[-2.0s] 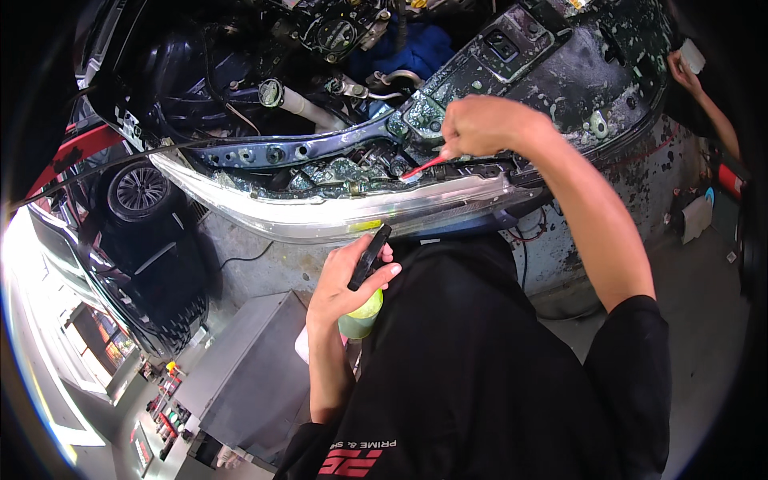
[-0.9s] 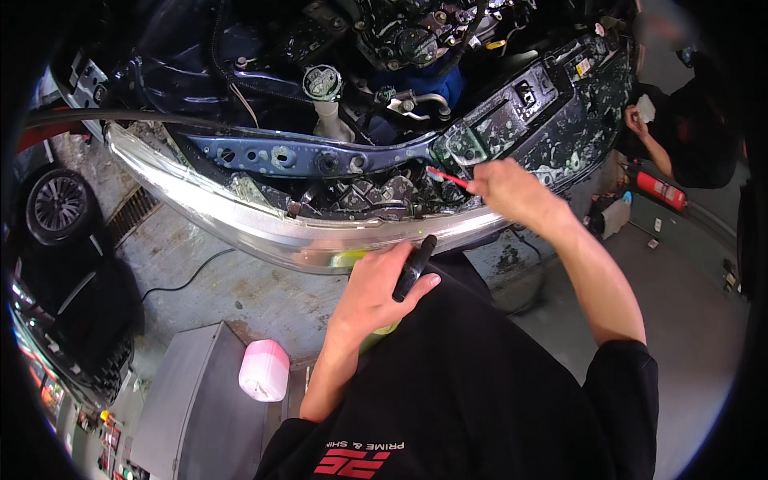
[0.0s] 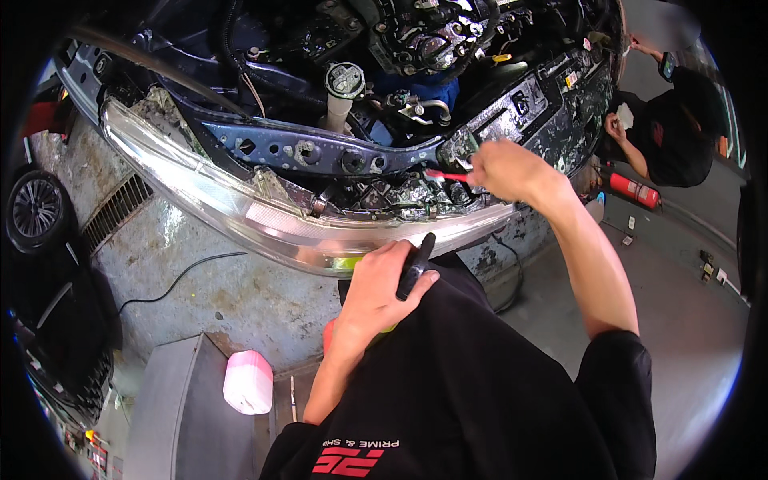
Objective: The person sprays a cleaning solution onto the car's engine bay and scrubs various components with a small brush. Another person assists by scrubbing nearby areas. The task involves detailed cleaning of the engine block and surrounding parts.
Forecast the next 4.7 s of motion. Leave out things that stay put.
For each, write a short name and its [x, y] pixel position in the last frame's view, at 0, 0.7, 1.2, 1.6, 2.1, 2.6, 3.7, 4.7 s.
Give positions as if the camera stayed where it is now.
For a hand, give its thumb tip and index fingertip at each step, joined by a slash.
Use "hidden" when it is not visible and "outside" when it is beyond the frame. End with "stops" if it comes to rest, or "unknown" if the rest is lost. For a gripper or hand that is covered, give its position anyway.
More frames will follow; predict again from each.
red toothbrush: [463, 178] [436, 150] [416, 164] [419, 156] [418, 147] [472, 155] [465, 164] [462, 166]
yellow-green spray bottle with black trigger: [396, 300] [418, 328] [465, 331] [456, 294] [458, 307] [449, 311] [409, 319] [409, 316]
left hand: [435, 274]/[409, 263] [442, 281]/[426, 277] [476, 279]/[459, 281] [472, 232]/[453, 239] [474, 251]/[456, 251] [464, 257]/[448, 258] [439, 268]/[423, 257] [433, 272]/[420, 264]
right hand: [475, 181]/[488, 178] [441, 149]/[441, 138] [424, 160]/[409, 152] [419, 153]/[415, 145] [428, 150]/[419, 141] [466, 159]/[462, 159] [471, 166]/[471, 162] [463, 168]/[467, 163]

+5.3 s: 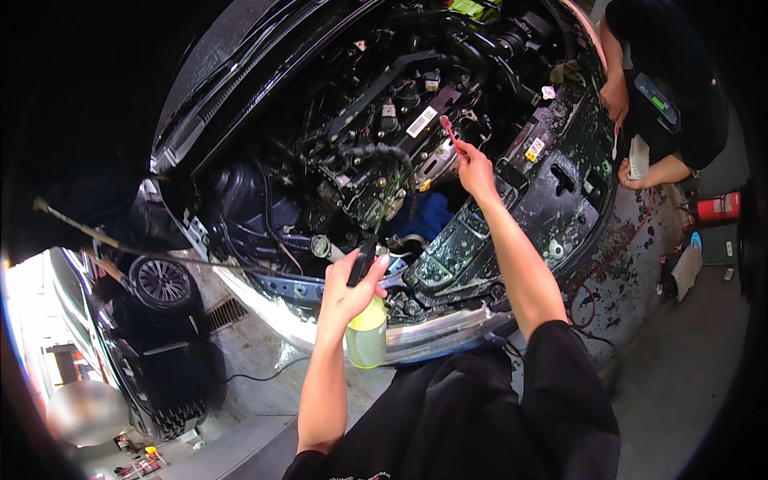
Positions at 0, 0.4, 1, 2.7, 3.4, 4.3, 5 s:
red toothbrush: [456, 143] [439, 131] [459, 140] [413, 151] [419, 150] [390, 223] [378, 230]
yellow-green spray bottle with black trigger: [366, 318] [388, 250] [402, 233] [405, 279] [404, 288] [383, 316] [369, 325]
left hand: [385, 258]/[378, 267] [399, 186]/[394, 201] [422, 188]/[419, 191] [417, 240]/[416, 232] [403, 262]/[402, 251] [365, 307]/[359, 291] [345, 317]/[337, 302]
right hand: [459, 154]/[457, 145] [438, 143]/[439, 143] [460, 146]/[462, 149] [418, 147]/[421, 148] [423, 153]/[426, 151] [385, 232]/[383, 234] [375, 231]/[374, 233]

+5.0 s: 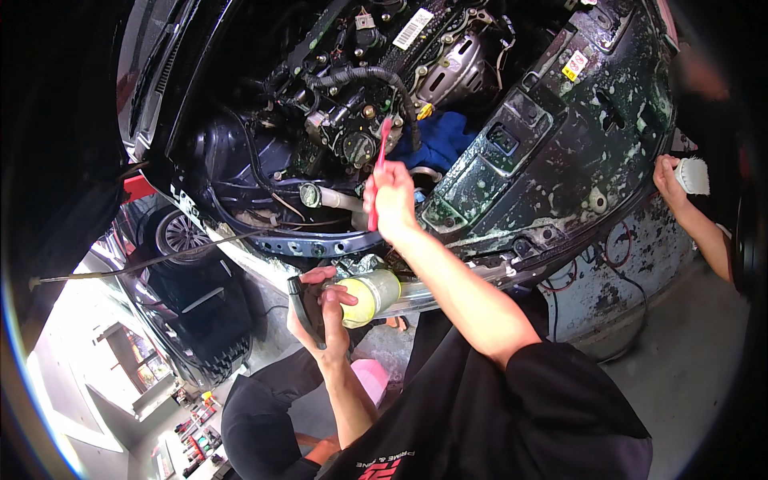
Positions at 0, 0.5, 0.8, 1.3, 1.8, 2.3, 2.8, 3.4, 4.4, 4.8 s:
red toothbrush: [379, 164] [381, 169] [383, 167] [379, 169] [375, 167] [397, 147] [365, 124] [361, 138] [383, 139] [375, 137]
yellow-green spray bottle with black trigger: [358, 299] [360, 300] [361, 299] [362, 296] [365, 296] [362, 299] [362, 297] [350, 299] [317, 308] [318, 310]
left hand: [329, 291]/[321, 273] [333, 292]/[325, 273] [335, 291]/[326, 272] [337, 292]/[327, 273] [341, 288]/[332, 270] [342, 289]/[334, 270] [346, 286]/[339, 266] [341, 276]/[335, 259] [316, 287]/[311, 275] [317, 289]/[313, 279]
right hand: [376, 166]/[376, 168] [377, 170]/[373, 172] [380, 170]/[368, 172] [377, 172]/[364, 176] [372, 169]/[364, 171] [391, 150]/[385, 159] [375, 129]/[378, 127] [368, 141]/[376, 139] [378, 139]/[383, 140] [374, 134]/[377, 139]

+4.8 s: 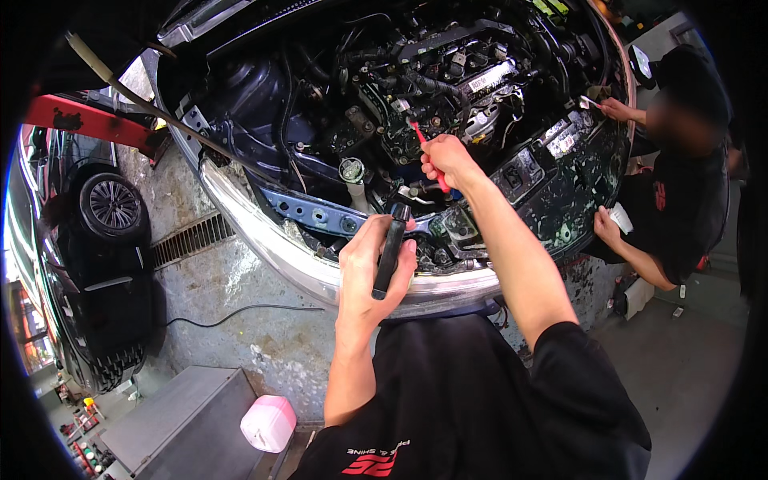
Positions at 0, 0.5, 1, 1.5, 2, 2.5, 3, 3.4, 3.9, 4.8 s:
red toothbrush: [425, 145] [431, 133] [423, 140] [417, 132] [397, 106] [385, 92] [407, 105] [401, 97] [412, 98] [395, 113]
yellow-green spray bottle with black trigger: [394, 266] [391, 268] [389, 264] [389, 263] [376, 246] [403, 217] [412, 222] [399, 244] [394, 206] [399, 212]
left hand: [400, 242]/[405, 227] [404, 247]/[405, 229] [405, 244]/[404, 228] [401, 242]/[403, 225] [390, 197]/[384, 189] [389, 138]/[390, 150] [433, 176]/[419, 179] [440, 187]/[423, 183] [396, 158]/[390, 160] [407, 163]/[398, 162]
right hand: [425, 142]/[425, 147] [433, 136]/[438, 143] [430, 142]/[437, 145] [420, 142]/[419, 131] [408, 115]/[403, 109] [396, 93]/[396, 93] [411, 95]/[409, 95] [411, 99]/[409, 100] [414, 97]/[413, 97] [406, 102]/[409, 110]

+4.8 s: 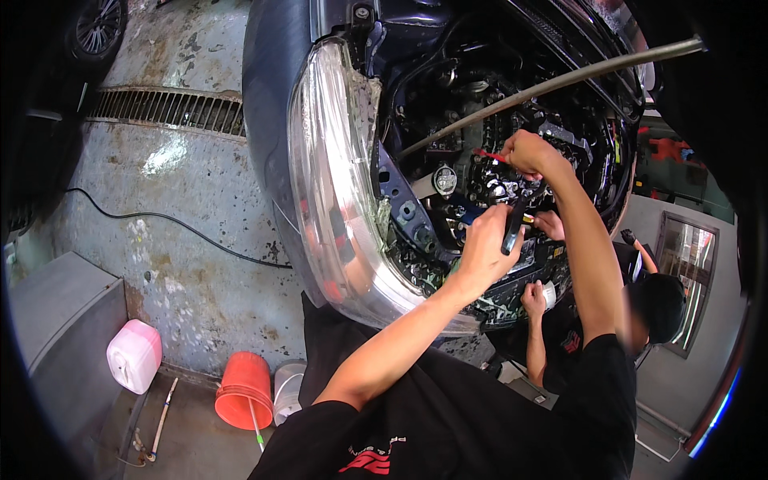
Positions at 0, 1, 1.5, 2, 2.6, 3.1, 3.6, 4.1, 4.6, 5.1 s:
red toothbrush: [499, 157] [508, 137] [509, 128] [508, 137] [503, 142] [516, 122] [522, 125] [512, 125] [501, 120] [499, 215]
left hand: [521, 228]/[510, 217] [524, 237]/[517, 222] [524, 236]/[516, 222] [524, 240]/[516, 223] [526, 245]/[520, 228] [522, 243]/[517, 226] [522, 241]/[517, 223] [519, 241]/[513, 224] [516, 244]/[514, 229] [510, 239]/[513, 231]
right hand: [518, 161]/[510, 165] [523, 135]/[520, 131] [521, 129]/[518, 126] [520, 135]/[518, 134] [518, 143]/[516, 141] [521, 122]/[520, 120] [529, 126]/[525, 128] [524, 124]/[522, 127] [511, 122]/[516, 120] [498, 230]/[498, 222]

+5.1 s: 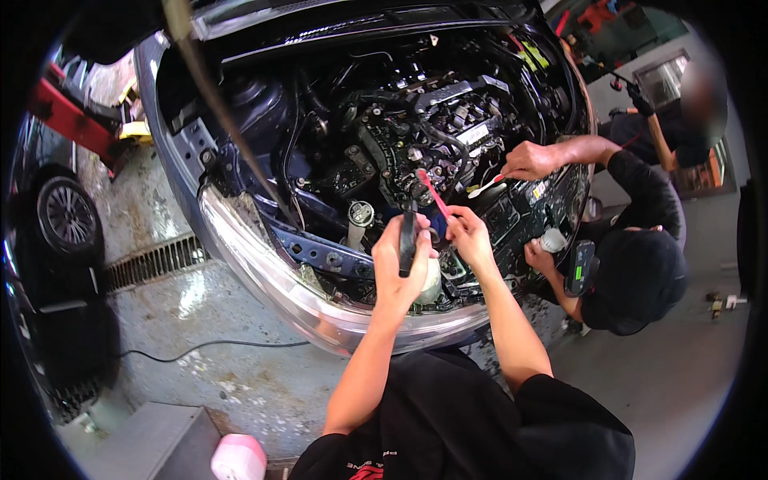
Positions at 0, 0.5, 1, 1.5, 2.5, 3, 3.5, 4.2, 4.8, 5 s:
red toothbrush: [440, 204] [433, 156] [422, 152] [428, 164] [440, 159] [442, 169] [421, 201] [391, 177] [418, 175] [410, 170]
yellow-green spray bottle with black trigger: [420, 266] [403, 253] [408, 262] [437, 268] [429, 254] [448, 270] [446, 300] [436, 347] [320, 349] [304, 346]
left hand: [423, 232]/[423, 223] [435, 191]/[418, 196] [430, 204]/[415, 209] [459, 213]/[444, 216] [451, 191]/[440, 195] [468, 220]/[454, 225] [457, 257]/[447, 257] [424, 312]/[412, 301] [362, 349]/[356, 328] [346, 346]/[340, 325]
right hand: [446, 217]/[443, 210] [443, 164]/[437, 159] [431, 160]/[425, 160] [430, 166]/[425, 164] [445, 159]/[443, 158] [441, 167]/[441, 174] [426, 208]/[423, 212] [389, 178]/[384, 179] [412, 180]/[409, 183] [404, 174]/[399, 175]

